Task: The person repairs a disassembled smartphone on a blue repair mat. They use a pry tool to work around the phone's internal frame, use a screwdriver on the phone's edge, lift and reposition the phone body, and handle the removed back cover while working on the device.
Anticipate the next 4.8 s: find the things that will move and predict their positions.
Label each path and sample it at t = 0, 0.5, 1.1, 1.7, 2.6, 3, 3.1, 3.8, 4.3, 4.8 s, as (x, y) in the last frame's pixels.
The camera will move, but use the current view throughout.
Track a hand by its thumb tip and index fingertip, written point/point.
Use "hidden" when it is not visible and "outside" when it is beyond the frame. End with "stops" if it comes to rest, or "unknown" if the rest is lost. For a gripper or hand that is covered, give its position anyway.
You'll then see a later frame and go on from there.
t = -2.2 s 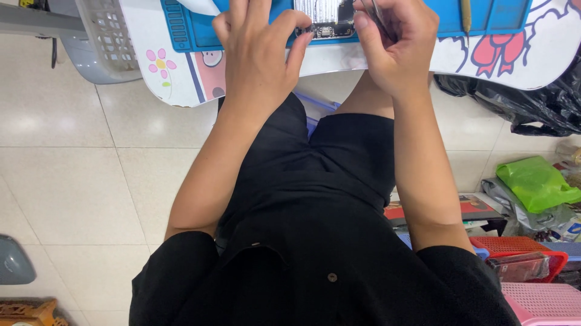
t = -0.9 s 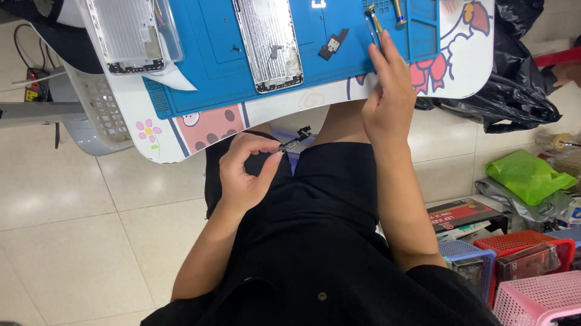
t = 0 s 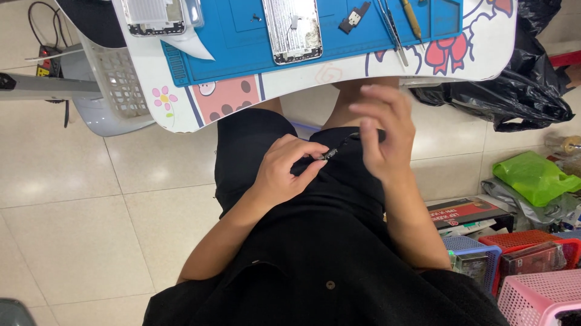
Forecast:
black charging port flex cable: (335, 150) (304, 161) (300, 149) (298, 147) (316, 173) (327, 210) (329, 213) (344, 258) (308, 250) (315, 200)
silver phone back cover: (153, 12) (153, 12) (153, 12) (155, 11) (276, 103) (289, 157) (290, 161) (324, 222) (316, 209) (306, 149)
left hand: (323, 162)/(324, 151) (306, 166)/(299, 159) (217, 82)/(205, 69) outside (269, 128)/(264, 89) (292, 183)/(312, 143) (294, 190)/(315, 144) (267, 258)/(339, 208) (264, 249)/(337, 193) (266, 161)/(319, 140)
right hand: (363, 120)/(355, 108) (308, 167)/(312, 158) (302, 149)/(304, 144) (301, 147)/(303, 142) (322, 174)/(323, 167) (334, 208)/(333, 203) (336, 213)/(335, 207) (329, 253)/(339, 252) (308, 250)/(311, 248) (293, 214)/(293, 209)

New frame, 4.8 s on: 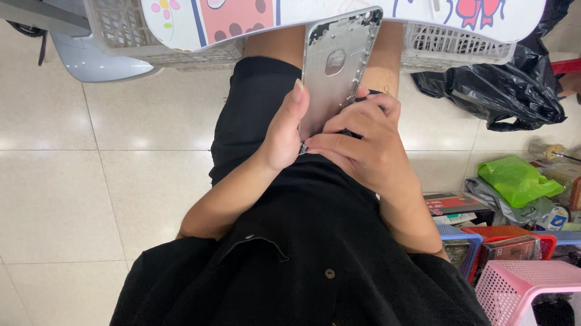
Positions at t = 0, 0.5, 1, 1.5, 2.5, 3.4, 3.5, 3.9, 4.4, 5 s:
black charging port flex cable: (338, 138) (341, 129) (355, 118) (346, 105) (340, 70) (347, 80) (342, 80) (334, 109) (335, 119) (331, 118)
silver phone back cover: (334, 81) (331, 62) (349, 47) (346, 24) outside outside outside (332, 47) (332, 54) (328, 52)
left hand: (294, 83)/(347, 77) (292, 56)/(344, 52) (303, 30)/(371, 41) (300, 17)/(363, 17) outside outside outside (294, 30)/(348, 29) (290, 36)/(351, 36) (287, 34)/(349, 34)
right hand: (311, 153)/(313, 144) (313, 151)/(313, 130) (318, 136)/(325, 113) (317, 121)/(320, 100) (316, 94)/(322, 70) (320, 102)/(326, 77) (322, 103)/(332, 76) (343, 111)/(352, 84) (346, 123)/(366, 98) (339, 120)/(349, 95)

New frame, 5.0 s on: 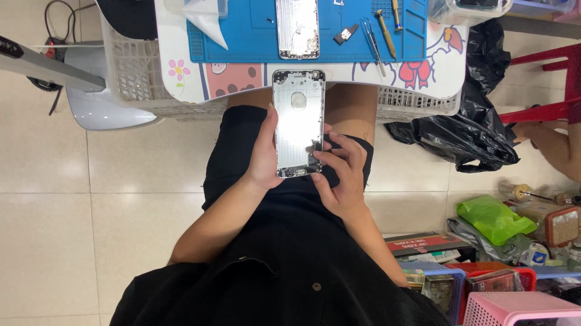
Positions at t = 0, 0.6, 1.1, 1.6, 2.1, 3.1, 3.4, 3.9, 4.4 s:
black charging port flex cable: (305, 168) (292, 158) (290, 149) (298, 139) (293, 133) (284, 130) (280, 125) (267, 112) (261, 106)
silver phone back cover: (299, 122) (282, 111) (279, 102) (280, 100) (270, 96) (263, 93) (258, 90) (248, 75) (244, 66)
left hand: (268, 108)/(315, 107) (250, 102)/(295, 93) (246, 95)/(294, 90) (285, 138)/(288, 121) (281, 135)/(282, 125) (271, 132)/(272, 115) (264, 123)/(258, 97) (241, 106)/(237, 121) (238, 102)/(234, 115)
right hand: (312, 170)/(318, 152) (294, 166)/(295, 159) (294, 155)/(293, 151) (294, 147)/(297, 143) (290, 141)/(294, 135) (283, 140)/(284, 137) (279, 133)/(282, 129) (270, 120)/(271, 117) (262, 114)/(263, 107)

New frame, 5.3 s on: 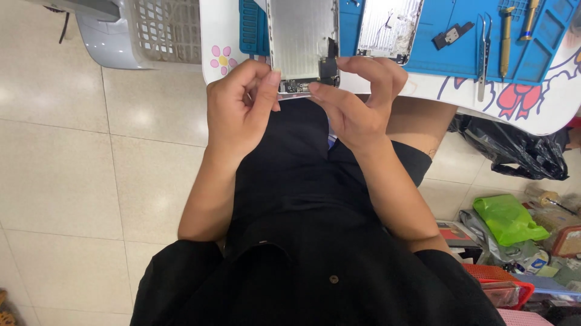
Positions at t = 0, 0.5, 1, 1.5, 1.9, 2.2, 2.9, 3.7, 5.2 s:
black charging port flex cable: (314, 82) (339, 148) (356, 199) (356, 225) (385, 209) (407, 169) (475, 154) (362, 103) (337, 81)
silver phone back cover: (303, 32) (330, 84) (351, 147) (344, 171) (374, 157) (392, 123) (467, 102) (338, 58) (304, 65)
brass screwdriver: (506, 43) (506, 43) (506, 43) (506, 43) (506, 43) (506, 43) (506, 43) (557, 87) (477, 28)
left hand: (277, 73)/(276, 83) (310, 143)/(302, 149) (316, 147)/(377, 139) (300, 173)/(382, 170) (328, 161)/(405, 165) (359, 124)/(415, 124) (430, 94)/(489, 112) (300, 64)/(363, 56) (255, 67)/(342, 57)
right hand: (307, 92)/(316, 92) (344, 153)/(339, 156) (357, 200)/(355, 204) (354, 218)/(354, 226) (376, 208)/(393, 210) (443, 171)/(452, 163) (533, 90)/(548, 81) (576, 74)/(567, 61) outside

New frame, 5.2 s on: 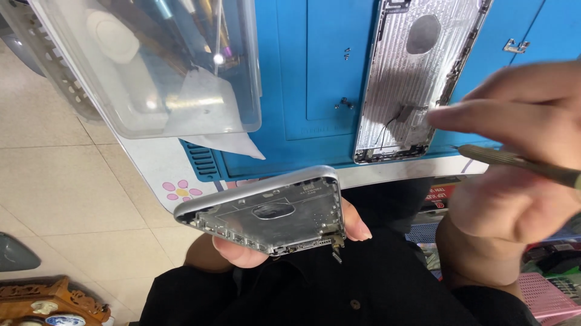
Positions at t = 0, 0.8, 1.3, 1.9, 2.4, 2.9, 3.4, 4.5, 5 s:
black charging port flex cable: (316, 244) (316, 245) (318, 243) (316, 242) (315, 242) (267, 151) (242, 89) (234, 127) (234, 127)
silver phone back cover: (272, 218) (274, 183) (274, 179) (275, 172) (297, 175) (217, 124) (197, 63) (190, 71) (190, 71)
brass screwdriver: (522, 163) (427, 131) (426, 126) (416, 116) (464, 187) (453, 238) (463, 302) (489, 189) (483, 189)
left hand: (208, 241)/(323, 188) (206, 201)/(328, 168) (206, 197)/(330, 165) (205, 197)/(322, 160) (277, 200)/(293, 178) (190, 136)/(112, 68) (146, 47)/(100, 54) (386, 183)/(385, 172) (383, 171)/(386, 168)
right hand: (420, 139)/(415, 105) (383, 124)/(395, 93) (386, 123)/(394, 89) (380, 120)/(389, 80) (435, 160)/(434, 125) (430, 207)/(429, 177) (435, 273)/(429, 219) (499, 178)/(447, 145) (486, 180)/(441, 146)

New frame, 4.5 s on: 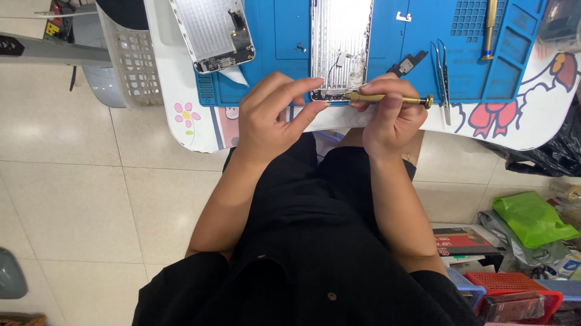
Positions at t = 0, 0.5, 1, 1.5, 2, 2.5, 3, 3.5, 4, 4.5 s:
left hand: (327, 106)/(319, 81) (326, 99)/(323, 87) (321, 97)/(321, 85) (319, 95)/(319, 84) (304, 32)/(291, 30) (272, 4)/(265, 16) unknown
right hand: (394, 94)/(369, 88) (386, 95)/(365, 88) (385, 93)/(364, 87) (385, 92)/(365, 85) (404, 92)/(379, 83) (406, 94)/(379, 83) (406, 92)/(380, 82) (399, 91)/(376, 78) (383, 95)/(362, 85) (384, 98)/(363, 86)

